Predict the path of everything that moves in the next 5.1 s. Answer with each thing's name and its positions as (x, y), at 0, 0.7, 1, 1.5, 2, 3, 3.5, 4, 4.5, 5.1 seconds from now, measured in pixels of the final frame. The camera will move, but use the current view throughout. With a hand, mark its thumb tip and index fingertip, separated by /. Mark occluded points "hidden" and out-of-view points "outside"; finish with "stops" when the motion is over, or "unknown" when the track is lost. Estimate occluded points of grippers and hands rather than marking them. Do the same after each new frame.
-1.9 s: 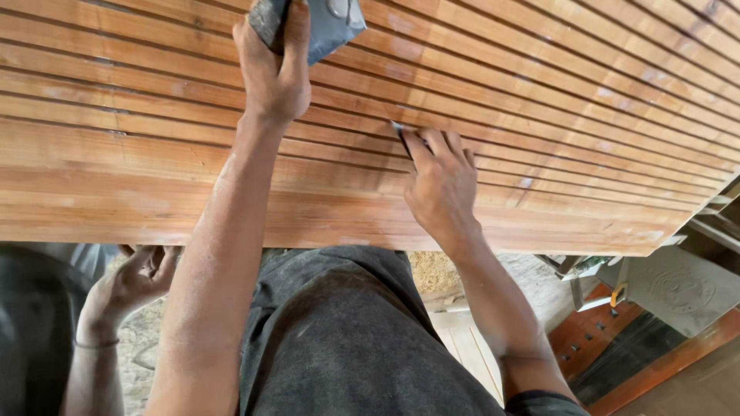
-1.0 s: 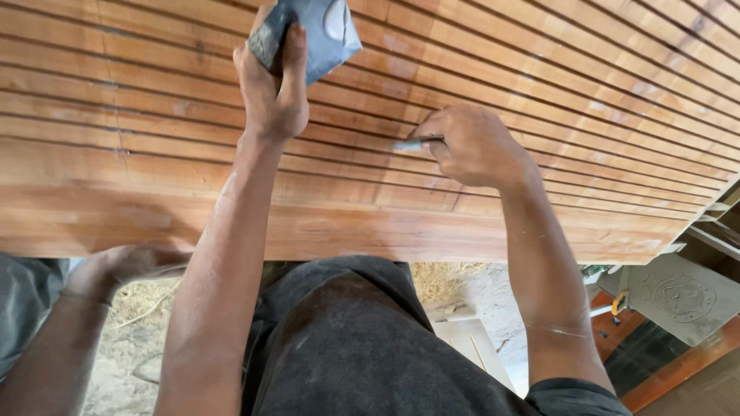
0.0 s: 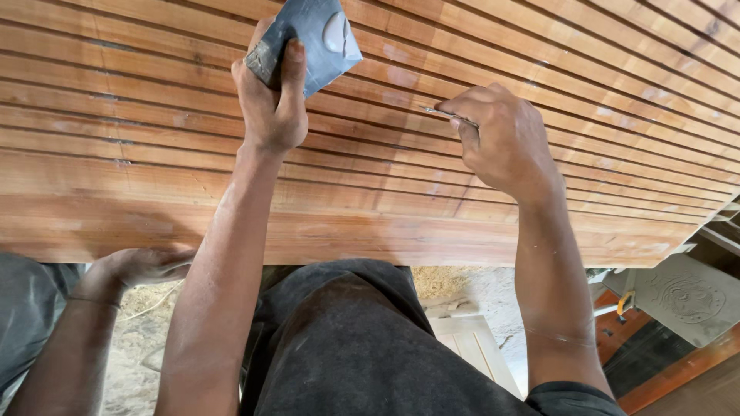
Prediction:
metal scraper with putty blob: (309, 42) (309, 43) (307, 44) (307, 44) (307, 42) (306, 42) (303, 36) (412, 74) (384, 124) outside
plain metal scraper: (452, 117) (417, 117) (416, 125) (440, 101) (412, 85) (415, 115) (410, 116) (484, 115) (470, 176) (481, 107)
left hand: (296, 43)/(308, 47) (297, 43)/(308, 39) (296, 43)/(309, 40) (297, 43)/(306, 40) (297, 43)/(308, 39) (288, 42)/(305, 47) (288, 36)/(297, 54) (397, 78)/(406, 58) (383, 105)/(378, 113) outside
right hand: (457, 121)/(444, 110) (403, 145)/(403, 100) (402, 152)/(394, 107) (454, 106)/(435, 97) (441, 89)/(417, 84) (424, 119)/(413, 112) (411, 113)/(395, 106) (486, 159)/(488, 129) (470, 204)/(447, 187) (493, 117)/(467, 88)

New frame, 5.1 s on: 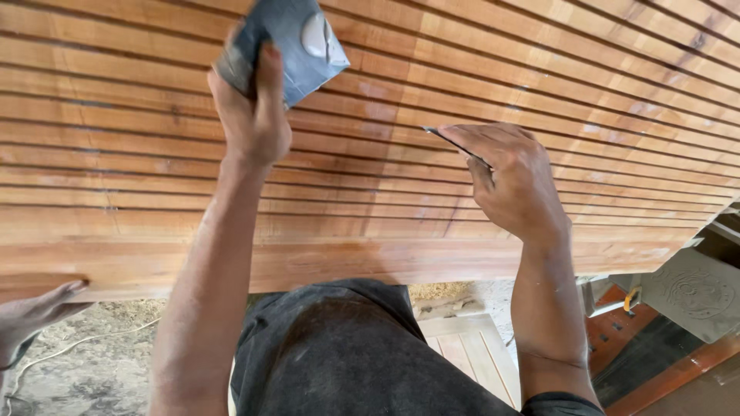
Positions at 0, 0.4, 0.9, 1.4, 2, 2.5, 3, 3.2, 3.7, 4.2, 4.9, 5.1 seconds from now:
metal scraper with putty blob: (287, 49) (289, 52) (290, 62) (283, 55) (287, 55) (287, 58) (289, 60) (285, 59) (284, 59) (285, 60) (294, 63) (284, 58)
plain metal scraper: (458, 147) (417, 121) (419, 132) (432, 110) (410, 141) (408, 115) (424, 129) (406, 133) (415, 148) (396, 138) (404, 141) (411, 127)
left hand: (269, 43)/(282, 56) (278, 50)/(289, 56) (278, 56)/(289, 56) (271, 51)/(285, 37) (276, 49)/(290, 46) (277, 55)/(291, 44) (277, 54)/(290, 44) (273, 56)/(287, 43) (274, 53)/(285, 50) (272, 53)/(288, 65) (280, 59)/(292, 74) (272, 46)/(286, 49)
right hand: (470, 155)/(442, 129) (431, 128)/(412, 106) (417, 141)/(395, 112) (444, 119)/(413, 107) (428, 145)/(405, 129) (424, 124)/(408, 110) (444, 142)/(421, 116) (415, 158)/(405, 116) (414, 172)/(396, 133) (401, 159)/(389, 122) (420, 145)/(404, 133) (428, 131)/(422, 127)

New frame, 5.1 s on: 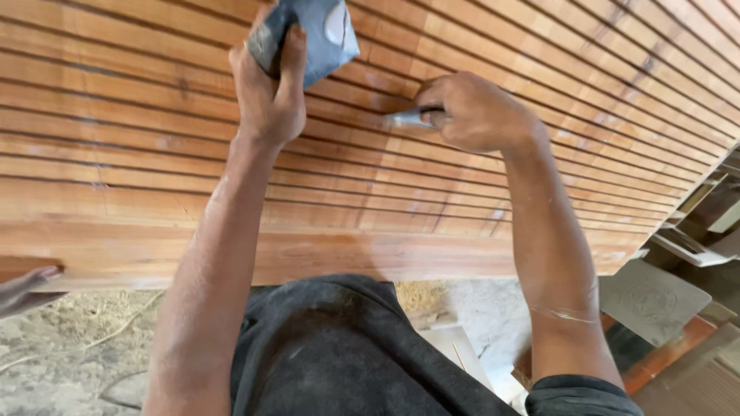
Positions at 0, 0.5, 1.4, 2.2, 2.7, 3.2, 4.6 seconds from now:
metal scraper with putty blob: (308, 37) (317, 83) (362, 175) outside (231, 8) (226, 8) (230, 13)
plain metal scraper: (413, 118) (424, 135) (463, 201) (449, 65) (421, 71) (454, 54) (442, 81)
left hand: (300, 23)/(308, 30) (292, 49)/(295, 63) (353, 156)/(362, 161) (211, 7)/(223, 14) (216, 8)/(230, 14) stops
right hand: (429, 122)/(422, 119) (433, 144)/(418, 131) (460, 227)/(429, 223) (463, 79)/(438, 52) (436, 86)/(419, 60) (463, 60)/(433, 48) (450, 86)/(427, 72)

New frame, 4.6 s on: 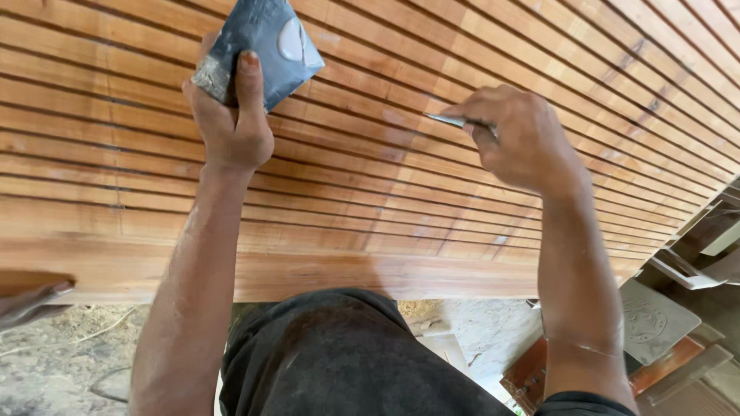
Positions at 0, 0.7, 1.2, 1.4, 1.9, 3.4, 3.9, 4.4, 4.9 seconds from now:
metal scraper with putty blob: (260, 54) (262, 56) (262, 53) (260, 55) (258, 51) (381, 180) (354, 111) (274, 7) (280, 4)
plain metal scraper: (459, 122) (425, 129) (463, 114) (447, 120) (449, 112) (480, 209) (457, 211) (455, 161) (410, 129)
left hand: (248, 53)/(257, 57) (248, 54)/(260, 67) (248, 59)/(259, 51) (249, 55)/(259, 52) (250, 52)/(262, 55) (379, 159)/(380, 165) (345, 101)/(337, 77) (253, 7)/outside (261, 11)/(273, 11)
right hand: (467, 128)/(445, 113) (438, 145)/(425, 115) (469, 115)/(445, 103) (465, 125)/(444, 112) (459, 114)/(436, 106) (471, 228)/(459, 212) (453, 230)/(429, 219) (481, 159)/(477, 138) (438, 135)/(430, 120)

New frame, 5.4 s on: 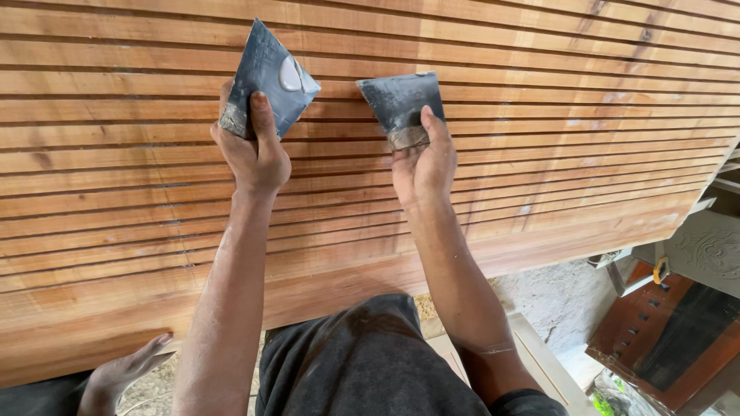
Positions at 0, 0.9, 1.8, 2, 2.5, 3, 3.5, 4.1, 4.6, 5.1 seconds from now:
plain metal scraper: (402, 106) (408, 83) (400, 75) (415, 68) (392, 54) outside (412, 64) (398, 45) (394, 29) outside
right hand: (430, 110)/(423, 107) (431, 96)/(426, 91) (428, 81)/(425, 75) (439, 84)/(436, 77) (418, 47)/(412, 39) (599, 2)/outside (438, 72)/(435, 69) (423, 56)/(418, 50) (421, 30)/(412, 22) outside

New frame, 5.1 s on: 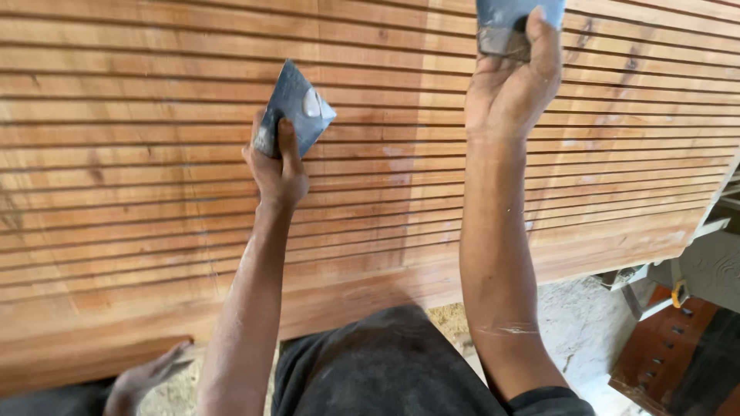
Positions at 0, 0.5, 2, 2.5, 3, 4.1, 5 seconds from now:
metal scraper with putty blob: (295, 111) (294, 113) (296, 111) (295, 104) (388, 199) (210, 119) (202, 118)
plain metal scraper: (517, 16) (404, 70) (402, 70) (477, 55) (441, 212) (393, 99) outside
left hand: (286, 114)/(290, 119) (286, 117)/(292, 119) (288, 115)/(293, 110) (285, 117)/(290, 121) (376, 199)/(389, 195) (196, 123)/(213, 127) (190, 122)/(207, 122)
right hand: (545, 16)/(538, 1) (427, 75)/(423, 68) (426, 73)/(418, 67) (493, 79)/(500, 43) (448, 235)/(442, 211) (398, 105)/(372, 87) outside

